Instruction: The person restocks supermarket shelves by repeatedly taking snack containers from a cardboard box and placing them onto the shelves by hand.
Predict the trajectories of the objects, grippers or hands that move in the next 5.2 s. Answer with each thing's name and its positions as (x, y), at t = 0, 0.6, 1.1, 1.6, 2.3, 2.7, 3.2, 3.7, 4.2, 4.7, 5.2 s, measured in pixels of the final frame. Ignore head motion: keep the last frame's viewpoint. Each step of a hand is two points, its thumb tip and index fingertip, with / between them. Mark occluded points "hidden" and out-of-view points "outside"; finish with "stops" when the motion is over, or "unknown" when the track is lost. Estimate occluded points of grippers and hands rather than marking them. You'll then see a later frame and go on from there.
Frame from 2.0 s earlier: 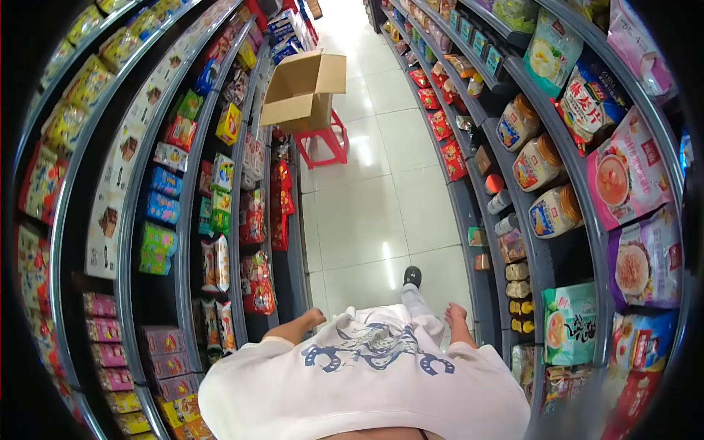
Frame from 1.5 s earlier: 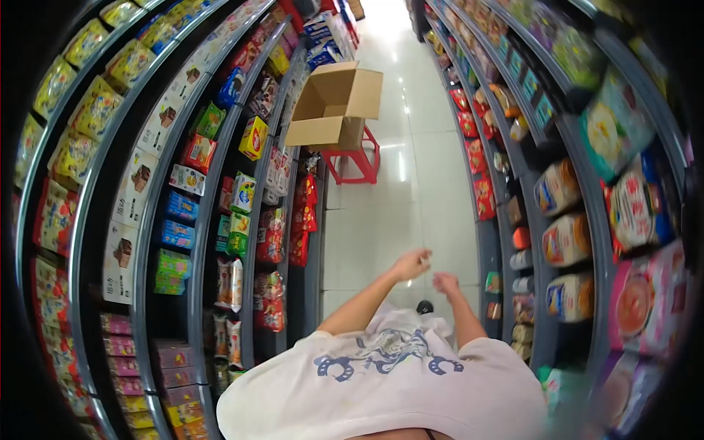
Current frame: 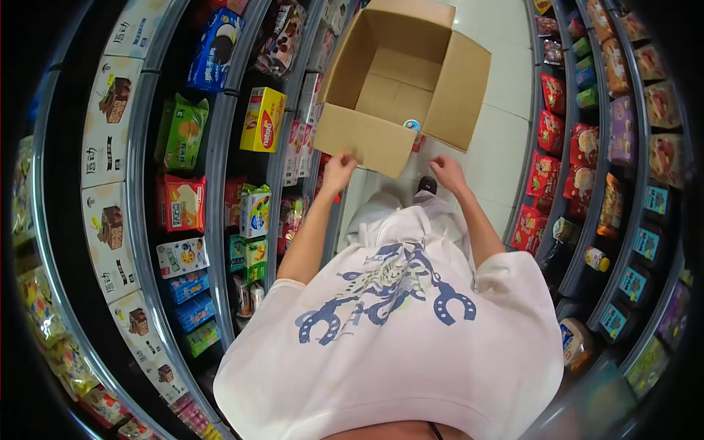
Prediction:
clear snack jar with blue lid and label: (411, 126) (411, 126) (411, 127) (402, 103) (424, 136) (325, 269) (326, 394) (320, 426) (293, 427) (310, 439) outside
left hand: (353, 163)/(350, 156) (417, 120)/(414, 122) (422, 129)/(420, 135) (408, 109)/(404, 109) (422, 139)/(395, 110) (301, 257)/(287, 238) (306, 385)/(297, 371) (309, 425)/(300, 416) (289, 428)/(284, 422) (313, 436)/(309, 439) outside
right hand: (430, 164)/(432, 162) (451, 190)/(452, 195) (428, 197)/(432, 200) (437, 157)/(442, 159) (438, 124)/(421, 115) (362, 215)/(341, 236) (351, 385)/(338, 359) (333, 420)/(325, 401) (315, 408)/(299, 402) (323, 419)/(306, 421) (329, 432)/(317, 430)

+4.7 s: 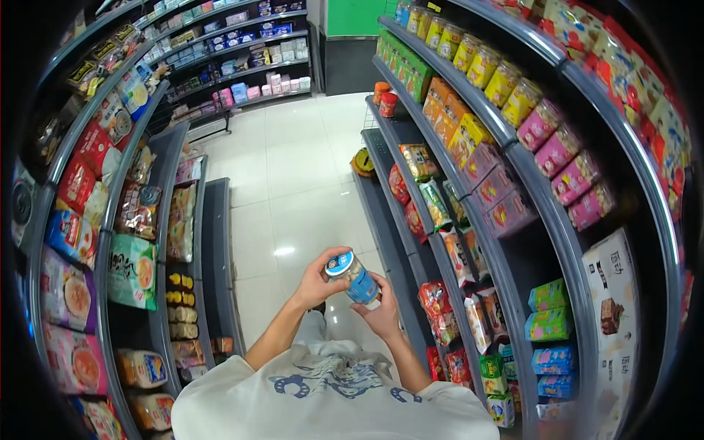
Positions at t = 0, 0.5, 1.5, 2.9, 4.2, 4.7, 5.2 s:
clear snack jar with blue lid and label: (354, 279) (312, 198) (296, 115) (338, 47) (394, 3) stops
left hand: (351, 287)/(349, 252) (310, 196)/(310, 174) (294, 112)/(287, 103) (332, 45)/(339, 34) (390, 7)/outside (388, 12)/(390, 1) (393, 9)/outside
right hand: (351, 306)/(371, 274) (313, 225)/(331, 205) (299, 129)/(305, 121) (327, 59)/(343, 57) (376, 18)/(383, 11) (367, 31)/(369, 26) (384, 10)/(385, 4)

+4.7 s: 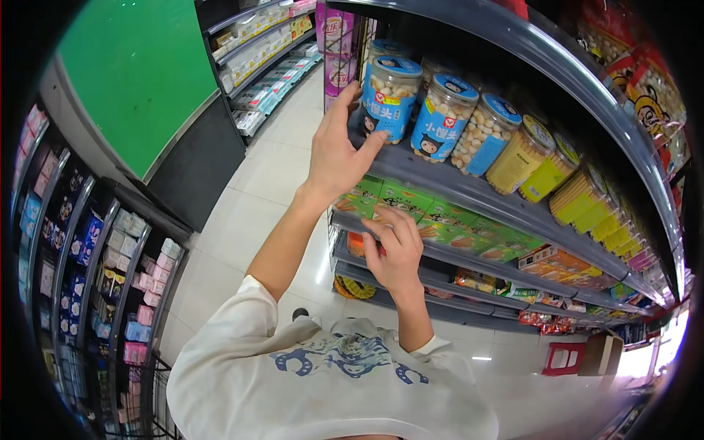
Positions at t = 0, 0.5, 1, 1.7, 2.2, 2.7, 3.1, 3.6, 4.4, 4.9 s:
clear snack jar with blue lid and label: (391, 99) (398, 96) (394, 96) (371, 214) (287, 326) (339, 363) (397, 406) outside outside outside
clear snack jar with blue lid and label: (443, 118) (443, 118) (438, 110) (417, 230) (386, 348) (388, 386) (428, 439) outside outside outside
left hand: (379, 135)/(353, 83) (408, 123)/(377, 57) (405, 119)/(376, 63) (390, 225)/(329, 224) (297, 335)/(274, 305) (340, 374)/(338, 344) (390, 413)/(410, 393) outside outside outside
right hand: (369, 233)/(369, 222) (463, 182)/(473, 165) (425, 117)/(462, 90) (402, 257)/(463, 241) (383, 344)/(407, 333) (379, 395)/(407, 381) outside outside outside outside

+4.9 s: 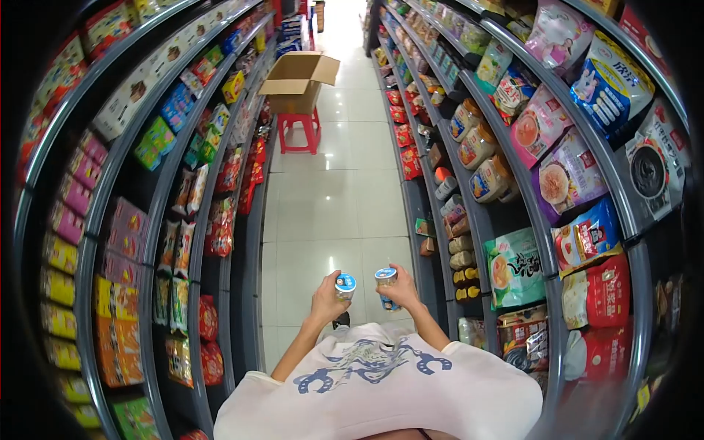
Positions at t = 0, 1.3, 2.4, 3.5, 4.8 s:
clear snack jar with blue lid and label: (345, 287) (320, 178) (308, 115) (295, 76) (292, 64)
clear snack jar with blue lid and label: (388, 287) (350, 170) (325, 110) (318, 81) (323, 58)
left hand: (346, 301)/(338, 272) (328, 176)/(314, 160) (308, 113)/(309, 102) (295, 73)/(296, 66) (293, 63)/(291, 55)
right hand: (378, 289)/(393, 265) (344, 173)/(349, 158) (319, 111)/(330, 103) (313, 81)/(322, 78) (319, 58)/(327, 56)

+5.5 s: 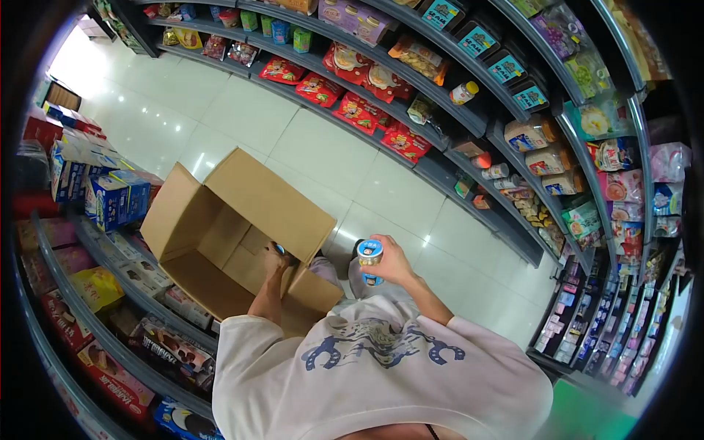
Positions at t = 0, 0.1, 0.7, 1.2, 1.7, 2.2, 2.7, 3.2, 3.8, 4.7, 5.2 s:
clear snack jar with blue lid and label: (371, 262) (369, 260) (379, 259) (371, 263) (268, 287) (260, 274) (280, 265) (283, 265) (285, 273) hidden hidden
left hand: (287, 254)/(273, 241) (290, 253)/(276, 243) (302, 253)/(283, 239) (298, 254)/(283, 243) (289, 299)/(261, 272) (266, 280)/(247, 266) (289, 270)/(273, 261) (293, 268)/(275, 258) (280, 279)/(266, 275) (350, 330)/(332, 326) (417, 367)/(416, 367)
right hand: (364, 268)/(374, 238) (362, 267)/(371, 238) (371, 267)/(380, 236) (365, 272)/(370, 239) (280, 294)/(257, 262) (326, 296)/(310, 279) (356, 270)/(352, 254) (361, 268)/(359, 252) (394, 261)/(390, 248) (420, 303)/(413, 293) (423, 358)/(413, 354)

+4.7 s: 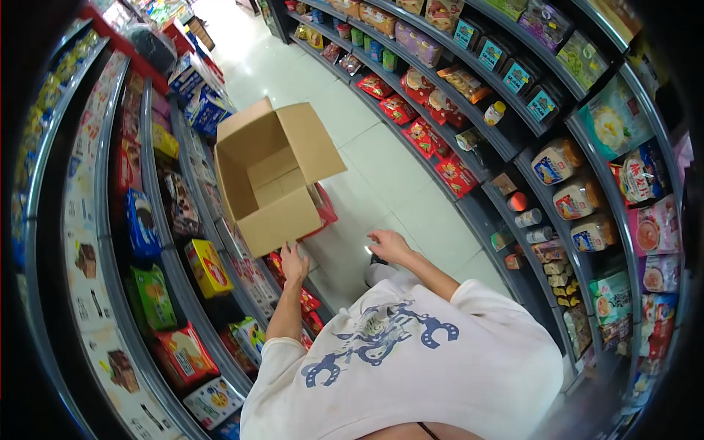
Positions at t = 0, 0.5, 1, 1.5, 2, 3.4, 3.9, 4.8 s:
left hand: (306, 257)/(294, 243) (358, 375)/(358, 377) (378, 341)/(373, 344) (419, 327)/(415, 328) (474, 353)/(471, 352) (528, 394)/(527, 391) (535, 414)/(534, 413) outside
right hand: (371, 247)/(370, 237) (348, 319)/(343, 310) (369, 324)/(360, 322) (447, 231)/(445, 226) (412, 332)/(414, 330) (489, 436)/(488, 434) outside outside

